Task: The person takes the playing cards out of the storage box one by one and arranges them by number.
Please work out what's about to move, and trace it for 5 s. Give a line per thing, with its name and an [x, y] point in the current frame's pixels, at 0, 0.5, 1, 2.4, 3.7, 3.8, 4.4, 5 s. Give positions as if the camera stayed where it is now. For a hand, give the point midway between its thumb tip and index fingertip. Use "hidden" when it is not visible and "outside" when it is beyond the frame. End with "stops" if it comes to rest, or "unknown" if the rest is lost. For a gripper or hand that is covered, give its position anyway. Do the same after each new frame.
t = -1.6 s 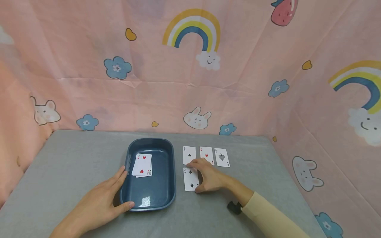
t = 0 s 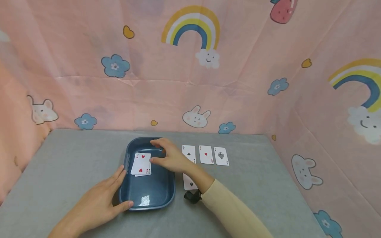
two of hearts playing card: [142, 164] [142, 164] [141, 163] [141, 163] [156, 158] [159, 159] [175, 160] [191, 161]
right hand: [156, 151] [146, 155] [145, 161] [147, 163] [160, 158] [163, 158] [179, 160] [195, 162]

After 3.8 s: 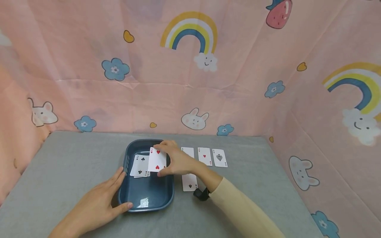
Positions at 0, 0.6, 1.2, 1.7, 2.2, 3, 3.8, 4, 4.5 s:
two of hearts playing card: [158, 160] [174, 162] [189, 162] [200, 166] [206, 172] [207, 179] [205, 175] stops
right hand: [162, 159] [178, 161] [193, 163] [204, 165] [209, 172] [211, 177] [198, 159] [192, 158] [178, 153]

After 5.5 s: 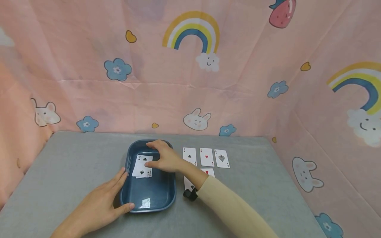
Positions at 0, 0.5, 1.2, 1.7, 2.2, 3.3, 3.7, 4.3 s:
two of clubs playing card: [143, 166] [143, 166] [141, 166] [141, 166] [141, 166] [148, 164] [148, 164] [152, 161]
right hand: [152, 153] [145, 159] [147, 165] [147, 166] [147, 166] [153, 163] [153, 164] [156, 161]

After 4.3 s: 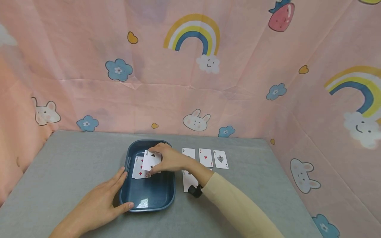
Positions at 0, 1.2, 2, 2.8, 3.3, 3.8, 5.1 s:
two of clubs playing card: [152, 161] [158, 161] [182, 163] [208, 168] [220, 176] [224, 180] [224, 181]
right hand: [155, 161] [162, 160] [185, 163] [211, 168] [222, 176] [227, 180] [195, 153]

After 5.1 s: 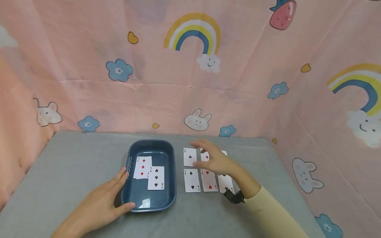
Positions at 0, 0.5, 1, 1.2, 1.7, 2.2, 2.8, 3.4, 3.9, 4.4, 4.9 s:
three of spades playing card: [156, 178] [156, 178] [156, 178] [156, 178] [151, 180] [151, 179] [153, 170] [171, 172] [187, 183] [196, 198] [197, 209]
right hand: [196, 153] [164, 161] [151, 170] [151, 172] [157, 179] [155, 178] [154, 169] [171, 172] [186, 182] [195, 198] [195, 208]

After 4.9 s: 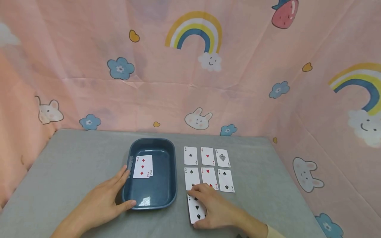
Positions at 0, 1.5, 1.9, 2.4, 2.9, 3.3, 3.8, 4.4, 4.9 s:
right hand: [196, 207] [179, 168] [161, 160] [147, 160] [143, 164] [146, 167] [147, 166] [148, 164] [151, 164]

